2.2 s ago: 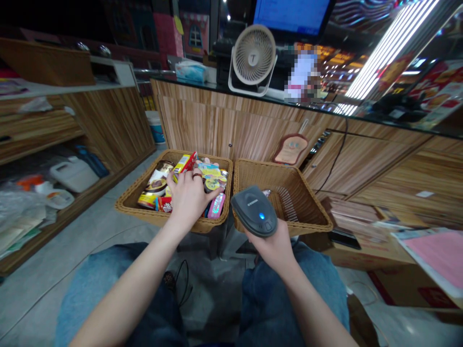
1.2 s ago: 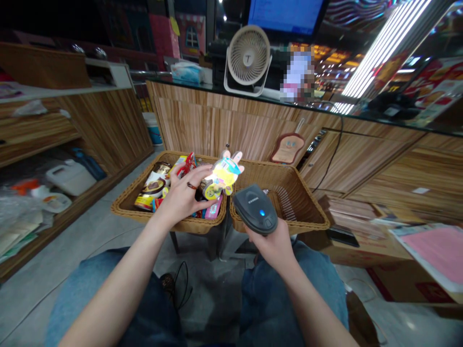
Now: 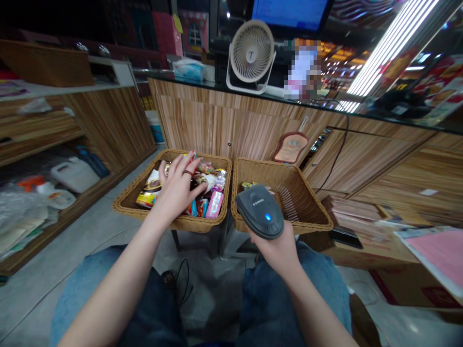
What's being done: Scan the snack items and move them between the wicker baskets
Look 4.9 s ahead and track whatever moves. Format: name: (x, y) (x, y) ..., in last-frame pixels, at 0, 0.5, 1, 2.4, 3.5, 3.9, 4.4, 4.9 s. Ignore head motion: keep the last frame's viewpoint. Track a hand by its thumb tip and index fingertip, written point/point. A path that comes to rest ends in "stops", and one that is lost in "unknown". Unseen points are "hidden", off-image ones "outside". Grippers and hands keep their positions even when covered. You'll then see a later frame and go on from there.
gray handheld barcode scanner: (260, 211) (249, 211) (256, 210) stops
red snack box: (192, 160) (186, 164) (212, 176) (214, 164) (249, 183) stops
brown and white snack bottle with yellow top: (205, 180) (205, 180) hidden hidden hidden (204, 182) (206, 181) (202, 165)
left hand: (205, 183)/(203, 160) (180, 174)/(174, 180) (202, 194)/(199, 184) (202, 184)/(201, 172) (219, 185)/(217, 165) (206, 192)/(196, 173) (203, 193)/(196, 176) (197, 174)/(185, 160)
right hand: (247, 226)/(253, 232) (239, 225)/(241, 222) (244, 225)/(251, 233) (245, 224)/(245, 224) (248, 224)/(253, 230) stops

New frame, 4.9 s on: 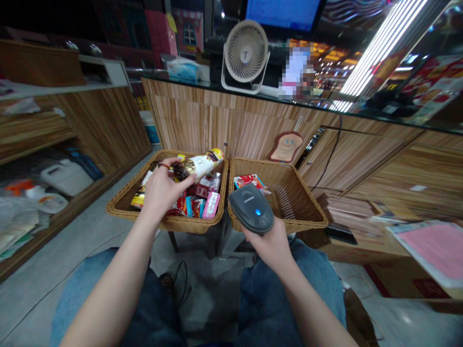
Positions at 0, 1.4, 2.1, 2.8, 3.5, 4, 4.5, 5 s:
gray handheld barcode scanner: (251, 208) (261, 203) (261, 206) (250, 206) (246, 206) (254, 206) (256, 206) (247, 208)
brown and white snack bottle with yellow top: (198, 166) (209, 170) (241, 189) (272, 208) stops
yellow snack box: (175, 166) (175, 166) (175, 166) (178, 167) (203, 171) (222, 175) (240, 186) (240, 186)
left hand: (193, 175)/(181, 161) (200, 190)/(187, 157) (221, 183)/(216, 158) (181, 173)/(174, 171) (192, 181)/(197, 166) (208, 184)/(218, 169) (226, 184)/(234, 173) (170, 179)/(169, 171)
right hand: (243, 224)/(247, 229) (248, 217)/(249, 219) (248, 219)/(250, 223) (241, 222)/(246, 226) (238, 223)/(242, 226) (243, 222)/(246, 223) (245, 221)/(249, 226) (238, 224)/(242, 228)

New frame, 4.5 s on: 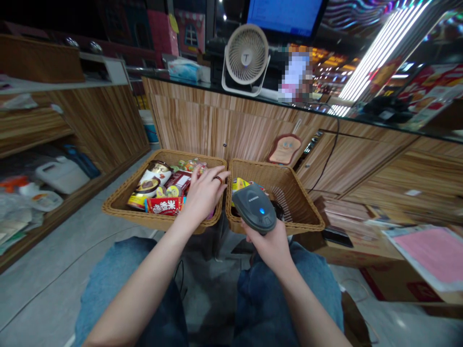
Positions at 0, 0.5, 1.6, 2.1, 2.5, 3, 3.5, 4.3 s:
gray handheld barcode scanner: (254, 207) (245, 209) (247, 209) (245, 209) (240, 210) (237, 215) (244, 213) (237, 209)
yellow bunny-shaped candy pack: hidden hidden (171, 179) (172, 180) (171, 176) (189, 176) (208, 166) hidden
left hand: (224, 185)/(232, 174) (168, 179)/(167, 171) (165, 156)/(156, 156) (170, 177)/(169, 165) (162, 170)/(158, 160) (177, 171)/(172, 158) (194, 165)/(190, 154) (173, 174)/(157, 154)
right hand: (243, 222)/(246, 227) (235, 225)/(240, 229) (237, 225)/(241, 225) (237, 225)/(242, 230) (232, 226)/(237, 231) (231, 229)/(231, 228) (239, 229)/(240, 228) (231, 226)/(231, 224)

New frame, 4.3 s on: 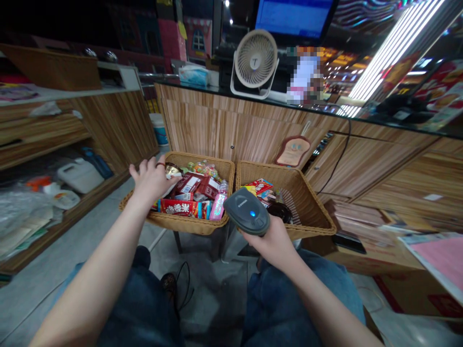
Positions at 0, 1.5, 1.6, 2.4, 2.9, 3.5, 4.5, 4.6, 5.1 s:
gray handheld barcode scanner: (247, 211) (225, 209) (225, 208) (241, 195) (238, 201) (231, 220) (245, 199) stops
brown and white snack bottle with yellow top: (169, 175) (155, 183) (158, 177) (169, 159) (213, 173) (271, 190) stops
red snack box: (178, 207) (178, 207) (178, 207) (178, 207) (178, 207) hidden (181, 203) (179, 194) (189, 183)
left hand: (183, 176)/(168, 157) (143, 197)/(145, 168) (150, 192)/(147, 163) (153, 162)/(176, 172) unknown
right hand: (241, 227)/(241, 225) (217, 230)/(221, 231) (219, 229)/(222, 230) (227, 212)/(233, 216) (225, 215)/(232, 210) (230, 232)/(231, 227) (233, 214)/(238, 217) stops

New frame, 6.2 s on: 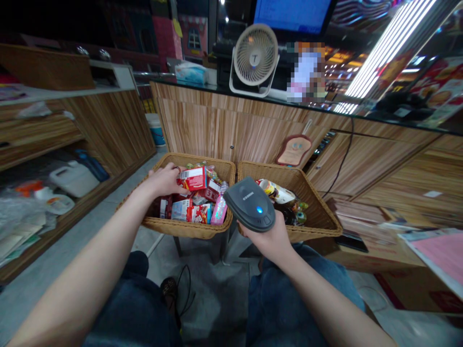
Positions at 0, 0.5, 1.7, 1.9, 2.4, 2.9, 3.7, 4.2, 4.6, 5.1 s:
gray handheld barcode scanner: (250, 204) (235, 209) (244, 211) (239, 212) (233, 215) (235, 214) (224, 221) (229, 224) (237, 221) (232, 224)
red snack box: (193, 179) (198, 178) (253, 195) stops
dark red snack packet: (163, 207) (163, 207) (163, 207) (163, 207) (162, 207) (174, 193) (182, 192) (212, 182) (265, 193) (265, 193)
left hand: (190, 192)/(187, 170) (197, 189)/(191, 156) (217, 186)/(224, 165) (175, 185)/(184, 178) (167, 194)/(170, 196) (169, 174)/(167, 175) (175, 170)/(175, 170) (194, 159)/(192, 158) (245, 183)/(239, 168) (195, 195)/(178, 186)
right hand: (236, 221)/(243, 223) (230, 224)/(232, 223) (236, 225)/(241, 227) (234, 228)/(239, 229) (229, 231)/(234, 230) (229, 231)/(234, 229) (224, 237)/(228, 236) (228, 241)/(232, 238) (236, 237)/(242, 236) (231, 239)/(235, 236)

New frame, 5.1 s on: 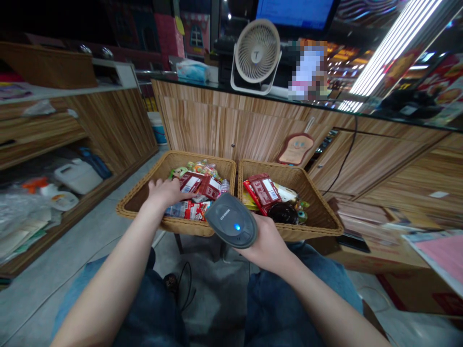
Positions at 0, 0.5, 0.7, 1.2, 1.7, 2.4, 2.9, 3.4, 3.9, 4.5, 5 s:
gray handheld barcode scanner: (231, 221) (230, 221) (229, 219) (231, 212) (230, 212) (239, 221) (232, 228) (224, 233) (226, 229) (245, 202) (242, 211)
dark red snack packet: (192, 184) (191, 185) (188, 177) (195, 164) (200, 166) (267, 189) stops
dark red snack packet: (210, 187) (210, 187) (210, 187) (210, 187) (210, 187) (210, 187) (210, 187) (214, 187) (208, 179) (208, 174) (225, 172)
left hand: (196, 193)/(179, 183) (193, 196)/(181, 184) (189, 190)/(180, 166) (192, 182)/(189, 150) (198, 183)/(193, 153) (250, 193)/(261, 166) (205, 186)/(208, 161) (206, 197)/(220, 180) (197, 186)/(214, 164) (196, 187)/(204, 159) (214, 186)/(220, 158)
right hand: (230, 236)/(234, 233) (229, 237)/(233, 233) (227, 234)/(232, 231) (228, 229)/(229, 224) (228, 229)/(229, 226) (238, 237)/(247, 238) (232, 244)/(235, 240) (226, 249)/(231, 242) (229, 245)/(231, 239) (238, 217)/(240, 217) (236, 229)/(240, 225)

